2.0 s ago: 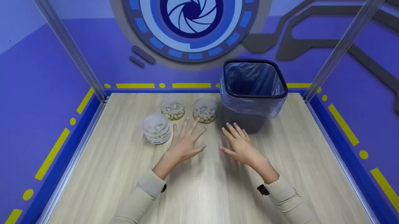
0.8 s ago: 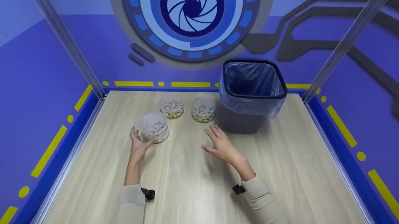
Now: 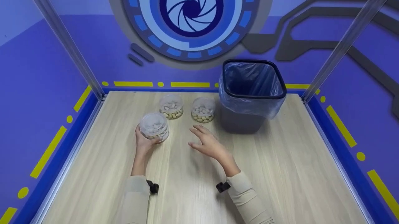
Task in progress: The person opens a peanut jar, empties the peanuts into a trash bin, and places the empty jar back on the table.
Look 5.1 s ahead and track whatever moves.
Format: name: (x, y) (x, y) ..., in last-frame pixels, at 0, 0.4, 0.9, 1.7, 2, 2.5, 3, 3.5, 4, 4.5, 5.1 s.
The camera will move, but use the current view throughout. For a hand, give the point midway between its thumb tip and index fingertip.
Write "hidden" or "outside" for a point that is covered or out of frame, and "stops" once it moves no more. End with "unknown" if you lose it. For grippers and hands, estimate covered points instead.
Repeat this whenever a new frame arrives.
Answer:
clear plastic peanut jar: (155, 129) (155, 128) (162, 125) (185, 129) (186, 129) (188, 131) stops
clear round jar lid: (153, 123) (153, 122) (162, 120) (191, 125) (193, 126) (196, 129) (196, 131) (197, 132) (198, 132) (201, 127) (201, 130)
left hand: (153, 133) (154, 132) (162, 129) (188, 132) (191, 133) (193, 136) (193, 138) (194, 136) stops
right hand: (192, 138) (191, 137) (190, 134) (190, 123) (191, 125) (193, 127) (193, 131) (195, 132) (195, 138) (198, 128) (199, 132)

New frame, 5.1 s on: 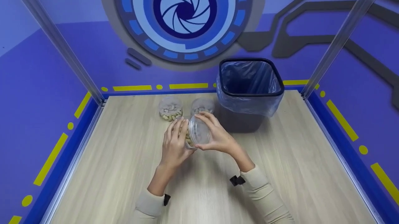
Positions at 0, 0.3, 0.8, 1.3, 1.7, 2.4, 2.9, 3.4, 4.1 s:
clear round jar lid: (199, 131) (201, 128) (201, 132) (201, 130) (202, 130) (206, 131) (207, 136) (206, 138) (199, 145)
left hand: (196, 136) (197, 136) (196, 137) (196, 138) (197, 139) (189, 138) (180, 136) stops
right hand: (198, 133) (200, 128) (199, 134) (200, 130) (201, 130) (203, 133) (208, 137) (208, 140) (206, 144)

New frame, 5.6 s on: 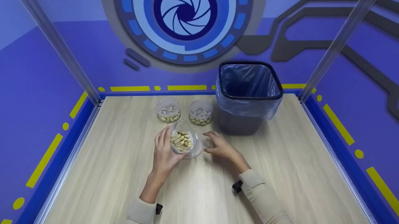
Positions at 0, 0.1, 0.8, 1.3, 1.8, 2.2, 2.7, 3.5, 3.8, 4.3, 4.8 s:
clear plastic peanut jar: (183, 138) (183, 138) (182, 137) (181, 135) (182, 133) (185, 120) (199, 104) (210, 73) (209, 67) (214, 63) (218, 61)
left hand: (182, 142) (182, 143) (181, 141) (180, 139) (181, 138) (185, 126) (198, 108) (209, 79) (209, 73) (214, 67) (222, 64)
right hand: (207, 144) (214, 143) (275, 121) (289, 96) (279, 93) (278, 95) (280, 95) (271, 90) (270, 89) (276, 89) (276, 90)

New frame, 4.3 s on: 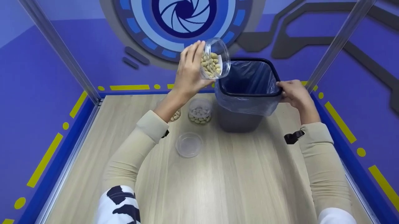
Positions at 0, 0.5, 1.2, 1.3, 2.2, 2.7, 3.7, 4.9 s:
clear plastic peanut jar: (213, 60) (217, 59) (221, 56) stops
left hand: (213, 64) (221, 61) (228, 60) (227, 60) (226, 56) stops

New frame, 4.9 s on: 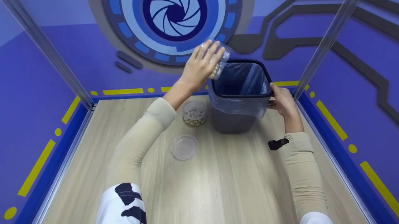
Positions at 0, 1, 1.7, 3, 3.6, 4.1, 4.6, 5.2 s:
clear plastic peanut jar: (214, 60) (219, 57) (219, 57) (221, 62) (221, 63) (224, 63) (226, 66) (218, 60)
left hand: (217, 58) (222, 56) (222, 57) (225, 61) (225, 62) (229, 65) (233, 71) (221, 61)

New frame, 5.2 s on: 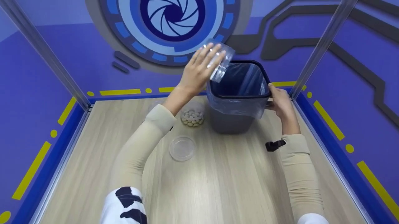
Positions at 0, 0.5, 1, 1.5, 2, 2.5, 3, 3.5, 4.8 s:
clear plastic peanut jar: (216, 60) (202, 62) (187, 81) (167, 98) (147, 118) (144, 130) (145, 135) stops
left hand: (219, 62) (201, 68) (186, 86) (167, 104) (149, 123) (144, 136) (145, 140) (146, 144) (166, 128)
right hand: (268, 90) (268, 90) (268, 90) (268, 91) (268, 90) (268, 90) (269, 91) (269, 91) (257, 91)

